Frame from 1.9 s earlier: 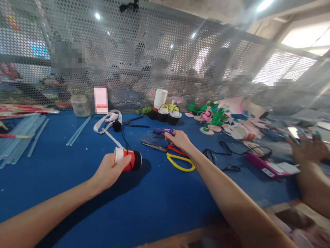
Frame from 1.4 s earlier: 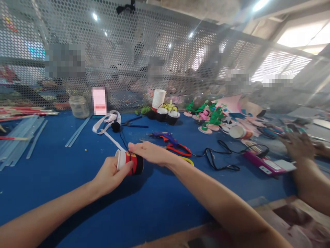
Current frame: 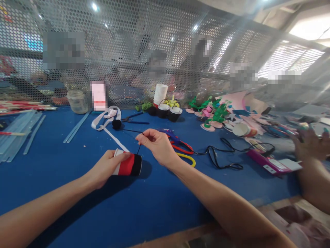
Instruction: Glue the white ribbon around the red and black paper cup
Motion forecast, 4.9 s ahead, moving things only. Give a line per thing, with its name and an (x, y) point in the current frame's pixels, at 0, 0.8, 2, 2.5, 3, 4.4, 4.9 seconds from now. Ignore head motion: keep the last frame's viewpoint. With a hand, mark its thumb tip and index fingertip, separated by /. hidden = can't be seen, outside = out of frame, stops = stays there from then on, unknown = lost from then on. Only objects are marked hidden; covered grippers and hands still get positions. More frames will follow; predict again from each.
red and black paper cup: (128, 164) (132, 164) (131, 166) (130, 167) (119, 156) (126, 158) (128, 163)
left hand: (132, 153)/(126, 162) (134, 161)/(128, 173) (133, 160)/(126, 174) (133, 156)/(130, 165) (120, 144)/(120, 148) (131, 151)/(131, 159) (134, 156)/(129, 166)
right hand: (138, 136)/(140, 140) (135, 141)/(138, 146) (132, 148)/(136, 153) (132, 152)/(135, 157) (127, 158)/(136, 153) (145, 148)/(139, 145) (143, 145)/(137, 137)

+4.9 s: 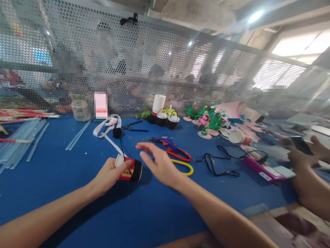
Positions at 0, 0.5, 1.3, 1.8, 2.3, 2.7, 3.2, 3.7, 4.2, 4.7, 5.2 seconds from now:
blue hot glue gun: (165, 141) (164, 138) (155, 155) (154, 159) (154, 163) (153, 166) (153, 168) (154, 166) (155, 160) (156, 160) (156, 157)
left hand: (135, 162)/(130, 172) (134, 163)/(125, 174) (130, 153)/(130, 163) (130, 153)/(130, 163) (130, 153)/(131, 162) (130, 152)/(130, 163) (130, 153)/(130, 164) (130, 154)/(131, 164) (130, 156)/(132, 164) (130, 156)/(131, 166) (131, 157)/(126, 170)
right hand: (143, 151)/(138, 144) (165, 141)/(167, 138) (154, 164)/(156, 168) (154, 168)/(157, 172) (156, 171)/(159, 175) (157, 173)/(161, 177) (159, 173)/(161, 177) (159, 173)/(161, 177) (158, 168)/(163, 174) (159, 169)/(163, 174) (157, 166)/(163, 173)

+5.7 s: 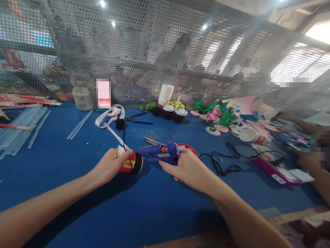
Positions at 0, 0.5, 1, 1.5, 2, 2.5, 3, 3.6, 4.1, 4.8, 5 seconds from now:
blue hot glue gun: (162, 152) (161, 152) (162, 154) (162, 160) (159, 167) (159, 167) (161, 154) (158, 149) (166, 127) (172, 135) (172, 135)
left hand: (134, 150)/(128, 164) (133, 150)/(129, 164) (133, 150)/(132, 163) (132, 150)/(133, 160) (133, 149)/(133, 160) (133, 149)/(133, 160) (133, 150)/(131, 163) (133, 152)/(129, 165) (132, 153)/(125, 167) (135, 159)/(127, 171) (135, 153)/(128, 166)
right hand: (162, 162)/(168, 170) (163, 163)/(167, 170) (163, 164)/(168, 171) (165, 170)/(171, 176) (166, 173)/(170, 179) (165, 173)/(170, 179) (164, 164)/(169, 172) (159, 159)/(164, 166) (166, 130)/(169, 137) (121, 146)/(123, 150) (132, 138)/(133, 141)

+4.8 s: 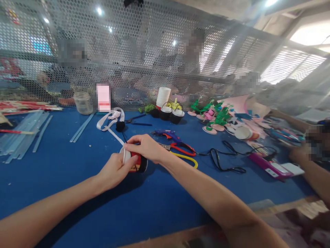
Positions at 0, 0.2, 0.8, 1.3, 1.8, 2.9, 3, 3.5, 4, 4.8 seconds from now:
left hand: (137, 157)/(129, 169) (136, 152)/(131, 165) (136, 151)/(135, 155) (141, 156)/(137, 166) (141, 162)/(141, 168) (139, 164)/(131, 176) (139, 164)/(131, 175) (137, 160)/(136, 168) (135, 150)/(134, 164) (138, 153)/(128, 166)
right hand: (124, 146)/(125, 150) (133, 138)/(135, 141) (141, 130)/(144, 134) (139, 133)/(143, 137) (137, 138)/(140, 142) (133, 150)/(137, 153) (134, 148)/(136, 153) (145, 151)/(139, 148) (141, 165)/(139, 149) (164, 131)/(161, 134)

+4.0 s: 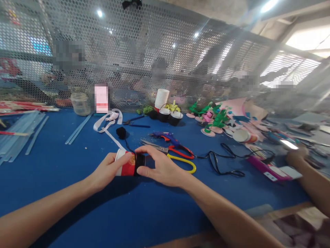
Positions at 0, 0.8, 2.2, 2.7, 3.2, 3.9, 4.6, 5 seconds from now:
red and black paper cup: (130, 164) (130, 165) (125, 160) stops
blue hot glue gun: (167, 137) (167, 137) (158, 149) (154, 156) (153, 159) (154, 162) (155, 154) (155, 156)
left hand: (132, 154)/(130, 168) (134, 157)/(123, 170) (128, 150)/(119, 162) (128, 150)/(123, 162) (127, 150)/(121, 163) (128, 151)/(121, 163) stops
right hand: (137, 169)/(135, 153) (162, 134)/(159, 137) (155, 161)/(157, 163) (156, 166)/(161, 172) (158, 167)/(161, 173) (159, 169)/(159, 172) (158, 163)/(163, 169) (160, 166)/(163, 171)

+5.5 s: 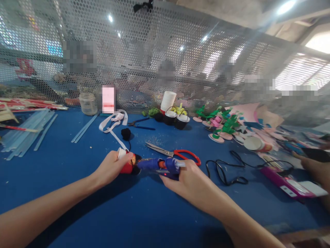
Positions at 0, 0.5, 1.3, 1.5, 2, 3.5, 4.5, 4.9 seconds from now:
red and black paper cup: (129, 163) (131, 164) (133, 163) (132, 163) (130, 162) (134, 165) (133, 168) (135, 168)
blue hot glue gun: (161, 165) (163, 157) (165, 152) (166, 156) (162, 164) (164, 147) (173, 140) (173, 140)
left hand: (134, 154)/(125, 166) (136, 157)/(122, 167) (136, 159)/(122, 168) (136, 156)/(123, 167) (134, 153)/(127, 166) (136, 163)/(123, 174) (137, 170)/(132, 182) (138, 162)/(126, 175)
right hand: (167, 173)/(164, 177) (165, 168)/(168, 174) (165, 164)/(169, 170) (166, 167)/(170, 173) (166, 174)/(170, 178) (162, 156)/(165, 158) (133, 154)/(135, 157) (142, 147)/(144, 148)

